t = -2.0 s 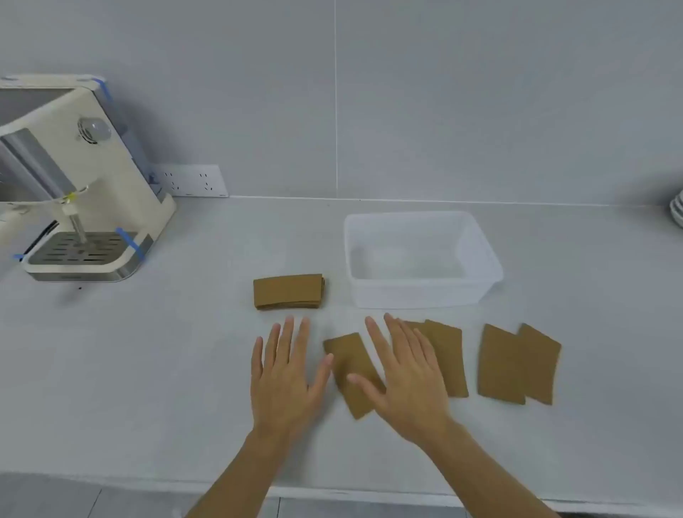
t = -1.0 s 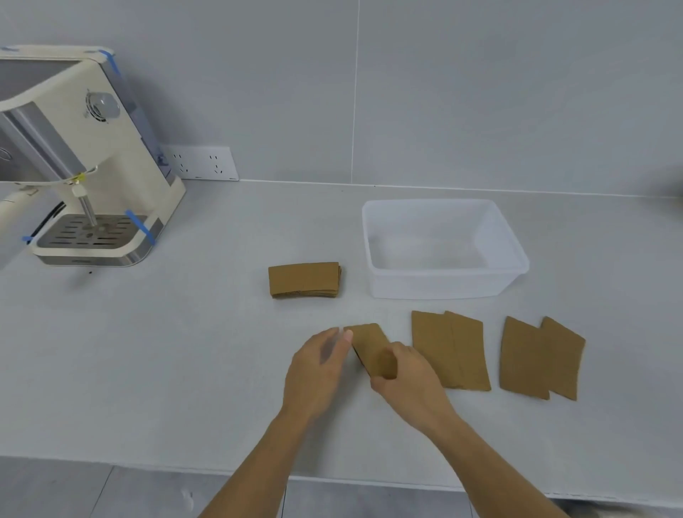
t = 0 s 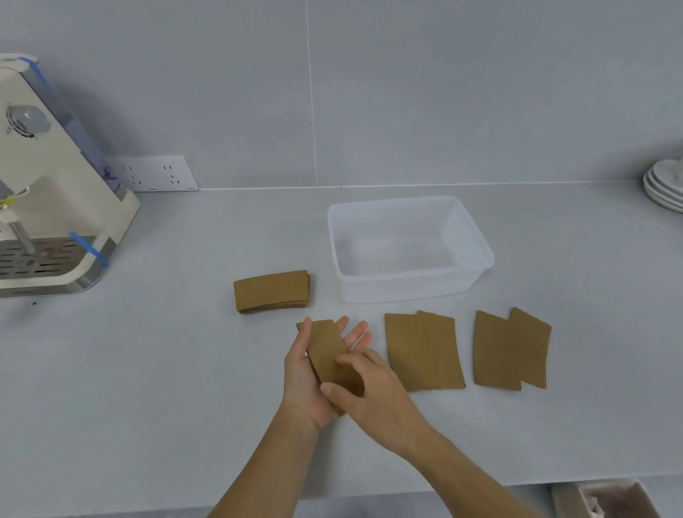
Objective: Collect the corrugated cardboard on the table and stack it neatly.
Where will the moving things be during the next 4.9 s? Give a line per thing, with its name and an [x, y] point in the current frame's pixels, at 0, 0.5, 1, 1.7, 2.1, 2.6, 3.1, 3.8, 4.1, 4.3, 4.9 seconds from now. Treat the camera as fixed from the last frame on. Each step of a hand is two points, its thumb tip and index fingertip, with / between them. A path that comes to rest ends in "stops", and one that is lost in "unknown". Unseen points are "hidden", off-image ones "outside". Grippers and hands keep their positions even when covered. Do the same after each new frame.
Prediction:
brown corrugated cardboard sleeve: [332, 360] [337, 367] [338, 366] [316, 356] hidden hidden hidden hidden hidden hidden hidden
brown corrugated cardboard sleeve: [408, 351] [408, 351] [411, 341] [340, 346] [325, 363] [365, 362] [378, 366] [393, 365] [414, 360] hidden hidden
brown corrugated cardboard sleeve: [442, 350] [442, 350] [442, 350] [442, 350] [442, 350] [442, 350] [442, 350] [433, 335] [417, 331] [405, 344] [422, 358]
left hand: [313, 315]/[354, 317] [316, 321]/[352, 323] [317, 321]/[352, 323] [312, 315]/[356, 317] [319, 326]/[354, 318] [338, 317]/[367, 310] [345, 321]/[368, 315] [358, 318]/[381, 315] [372, 314]/[411, 317] [377, 311]/[416, 312] [424, 327]/[432, 322]
right hand: [323, 377]/[330, 349] [387, 354]/[422, 318] [400, 360]/[418, 326] [333, 363]/[342, 331] [323, 381]/[332, 347] [389, 344]/[395, 318] [415, 360]/[454, 325] [428, 354]/[431, 342] [417, 361]/[414, 327] [414, 376]/[408, 336] [425, 392]/[419, 357]

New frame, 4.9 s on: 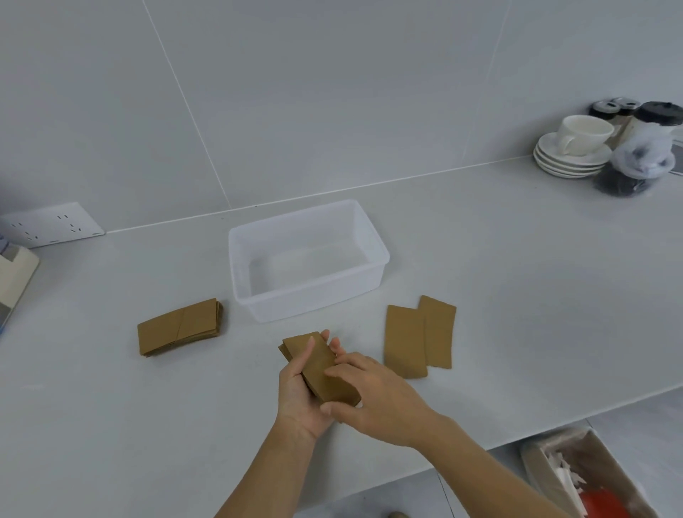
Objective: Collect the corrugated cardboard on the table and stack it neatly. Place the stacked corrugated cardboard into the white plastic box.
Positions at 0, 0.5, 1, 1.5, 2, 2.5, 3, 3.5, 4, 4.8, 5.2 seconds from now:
brown corrugated cardboard sleeve: [318, 366] [325, 377] [320, 382] [304, 374] hidden hidden hidden hidden hidden hidden hidden
brown corrugated cardboard sleeve: [406, 341] [406, 341] [398, 337] [326, 336] [294, 368] [320, 372] [347, 364] [349, 361] [334, 354] hidden hidden
brown corrugated cardboard sleeve: [438, 331] [438, 331] [438, 331] [438, 331] [438, 331] [438, 331] [433, 320] [424, 328] [364, 322] [290, 359] [288, 377]
left hand: [318, 336]/[332, 328] [321, 340]/[328, 335] [313, 345]/[324, 337] [282, 334]/[322, 329] [278, 346]/[315, 337] [325, 335]/[338, 334] [346, 324]/[354, 326] [349, 325]/[358, 324] [324, 312]/[345, 313] [280, 325]/[299, 319] [283, 334]/[300, 332]
right hand: [320, 401]/[320, 365] [377, 342]/[420, 309] [390, 358]/[411, 315] [323, 365]/[323, 328] [296, 395]/[291, 363] [321, 385]/[317, 355] [405, 319]/[435, 299] [412, 343]/[436, 313] [372, 346]/[368, 317] [301, 375]/[286, 347] [290, 366]/[287, 352]

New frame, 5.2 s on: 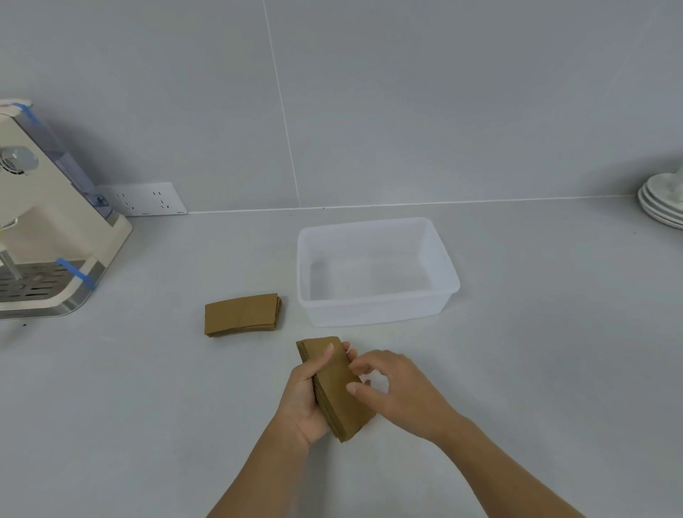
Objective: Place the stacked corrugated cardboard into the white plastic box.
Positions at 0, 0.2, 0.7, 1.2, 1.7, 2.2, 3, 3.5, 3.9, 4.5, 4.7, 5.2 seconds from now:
brown corrugated cardboard sleeve: [337, 389] [334, 396] [330, 429] [335, 397] [371, 329] [363, 322] [234, 295] [229, 303] [232, 307] hidden hidden hidden
left hand: [341, 346]/[356, 346] [349, 368]/[363, 362] [358, 421]/[382, 412] [338, 356]/[378, 371] [347, 346]/[350, 324] [325, 334]/[329, 317] [204, 301]/[209, 296] [208, 307]/[206, 305] [218, 312]/[212, 313] [224, 313]/[209, 309] [226, 314]/[218, 314] [221, 338]/[209, 314]
right hand: [345, 381]/[342, 365] [351, 359]/[345, 344] [338, 386]/[330, 365] [352, 364]/[350, 345] [396, 313]/[400, 299] [389, 304]/[393, 291] [268, 287]/[275, 286] [263, 296]/[267, 295] [265, 298]/[268, 298] [252, 303]/[274, 301] [249, 306]/[274, 307] [246, 334]/[262, 309]

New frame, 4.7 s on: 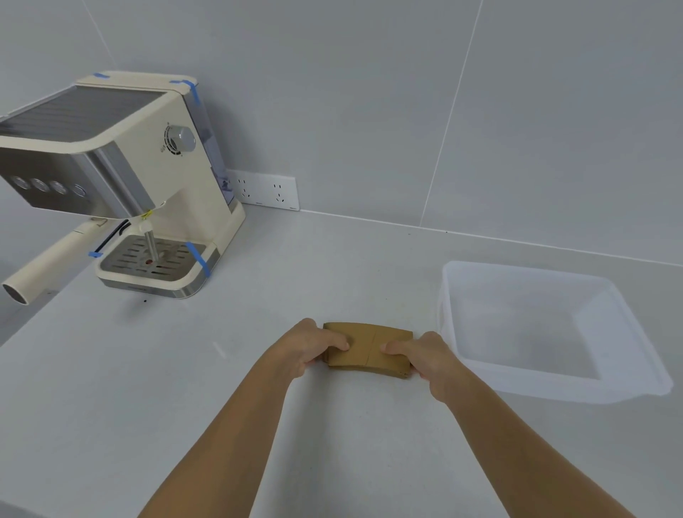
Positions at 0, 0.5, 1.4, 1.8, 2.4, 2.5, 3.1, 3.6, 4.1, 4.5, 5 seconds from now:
stack of brown cardboard sleeves: [367, 350] [365, 359] [369, 385] [369, 399] [370, 405] [372, 406] [365, 414] [370, 413] [371, 409] [372, 382] [447, 314]
left hand: [350, 344]/[332, 335] [344, 372]/[332, 339] [330, 356]/[347, 364] [336, 369]/[350, 366] [334, 374]/[350, 378] [338, 376]/[352, 379] [354, 440]/[345, 392] [347, 435]/[340, 398] [345, 429]/[340, 392] [344, 399]/[332, 356] [408, 323]/[388, 281]
right hand: [379, 342]/[398, 344] [377, 378]/[393, 349] [398, 360]/[390, 362] [400, 369]/[390, 369] [403, 375]/[390, 383] [405, 381]/[392, 387] [405, 379]/[394, 393] [387, 395]/[389, 385] [401, 427]/[403, 388] [403, 400]/[416, 366] [477, 329]/[506, 306]

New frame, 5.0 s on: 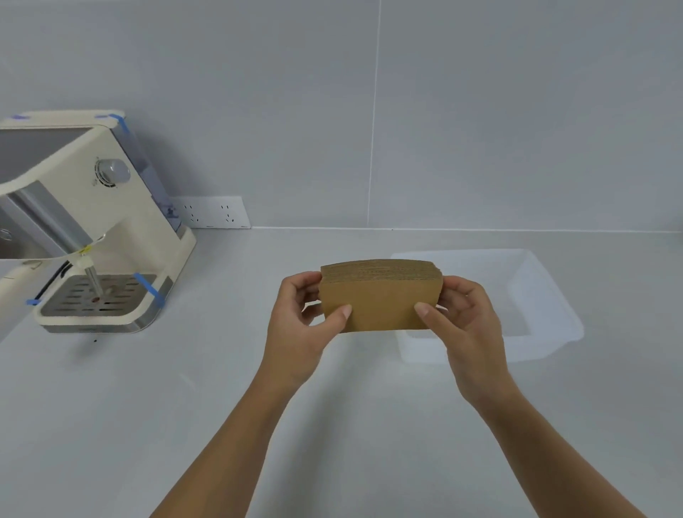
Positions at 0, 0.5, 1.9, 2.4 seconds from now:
stack of brown cardboard sleeves: [381, 296] [478, 247] [461, 285] [463, 285]
left hand: [350, 310]/[328, 275] [448, 245]/[429, 223] [437, 285]/[430, 283] [438, 282]/[430, 281]
right hand: [412, 306]/[432, 282] [516, 251]/[530, 234] [487, 282]/[507, 282] [487, 277]/[507, 281]

